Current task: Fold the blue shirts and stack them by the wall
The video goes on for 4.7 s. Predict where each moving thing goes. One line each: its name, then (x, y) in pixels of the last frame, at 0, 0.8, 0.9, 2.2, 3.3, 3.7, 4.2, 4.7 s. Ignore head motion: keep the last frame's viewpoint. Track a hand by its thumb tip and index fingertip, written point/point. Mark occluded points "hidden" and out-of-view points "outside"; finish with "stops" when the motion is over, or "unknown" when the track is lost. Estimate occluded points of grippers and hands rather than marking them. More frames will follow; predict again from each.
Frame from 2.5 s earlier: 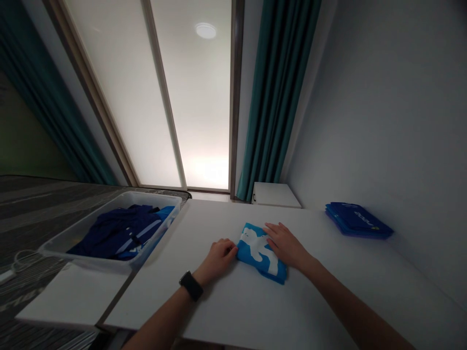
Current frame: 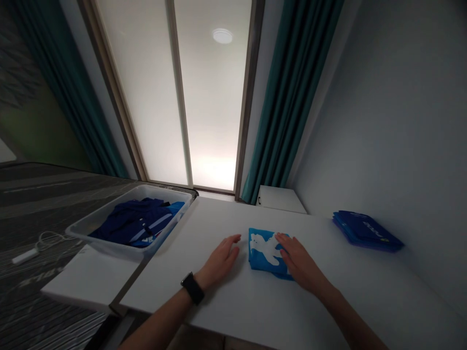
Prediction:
folded light blue shirt with white print: (271, 254) (269, 253) (269, 253) (264, 259) (249, 262) (251, 262) (246, 267) (246, 268)
left hand: (239, 248)/(244, 238) (277, 259)/(275, 237) (277, 259)/(275, 237) (252, 266)/(251, 244) (235, 235)/(236, 223) (233, 265)/(241, 247) (223, 244)/(225, 232) (230, 273)/(234, 252)
right hand: (280, 252)/(272, 238) (277, 252)/(274, 236) (277, 252)/(274, 237) (280, 262)/(272, 251) (266, 307)/(249, 283) (267, 254)/(260, 244) (267, 297)/(259, 284) (270, 293)/(263, 290)

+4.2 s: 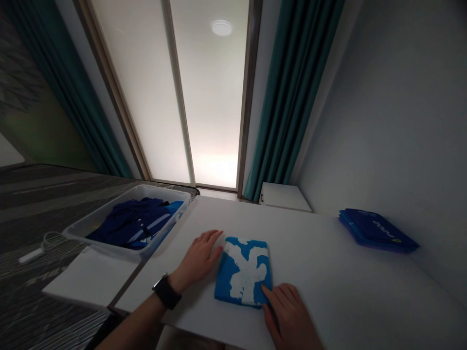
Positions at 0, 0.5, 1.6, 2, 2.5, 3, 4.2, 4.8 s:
folded light blue shirt with white print: (244, 269) (245, 271) (247, 261) (243, 259) (242, 258) (252, 250) (293, 249) (299, 254)
left hand: (221, 246)/(224, 232) (228, 276)/(232, 254) (236, 294)/(234, 295) (227, 281)/(236, 268) (220, 275)/(226, 259) (238, 234)/(234, 230) (281, 237)/(280, 232) (287, 242)/(287, 238)
right hand: (267, 302)/(259, 287) (270, 298)/(263, 294) (250, 244)/(249, 239) (250, 241)/(249, 235) (239, 239)/(238, 235) (259, 235)/(252, 234) (301, 236)/(298, 230) (310, 239)/(304, 235)

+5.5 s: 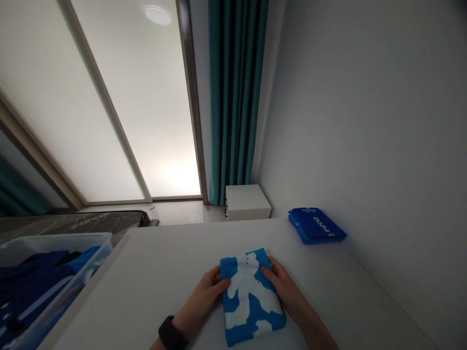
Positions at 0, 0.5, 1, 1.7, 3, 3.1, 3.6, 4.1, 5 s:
folded light blue shirt with white print: (250, 294) (252, 294) (266, 291) (315, 286) (315, 214) stops
left hand: (234, 279)/(237, 267) (236, 263)/(240, 270) (250, 259)/(255, 268) (294, 253)/(298, 262) (304, 201)/(297, 202) (303, 202)/(298, 201) (299, 202)/(291, 200) (306, 206)/(289, 204) (309, 209)/(294, 201)
right hand: (261, 265)/(256, 258) (262, 256)/(259, 263) (275, 263)/(271, 262) (338, 290)/(317, 272) (336, 220)/(337, 218) (335, 221)/(336, 219) (348, 234)/(346, 230) (345, 232)/(343, 224) (338, 226)/(334, 219)

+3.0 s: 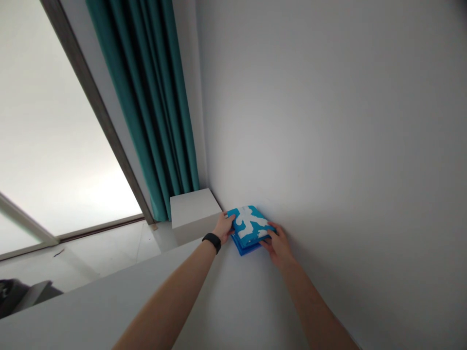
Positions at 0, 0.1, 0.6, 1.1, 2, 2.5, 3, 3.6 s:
left hand: (238, 210)/(234, 211) (238, 212)/(234, 210) (235, 212)/(228, 210) (240, 216)/(227, 214) (243, 219)/(231, 211) (232, 214)/(230, 213) (250, 234)/(244, 217) (230, 238)/(226, 226)
right hand: (265, 226)/(268, 222) (265, 227)/(267, 223) (275, 239)/(275, 232) (273, 237)/(273, 227) (267, 233)/(265, 224) (277, 237)/(271, 231) (252, 224)/(247, 215) (248, 225)/(247, 215)

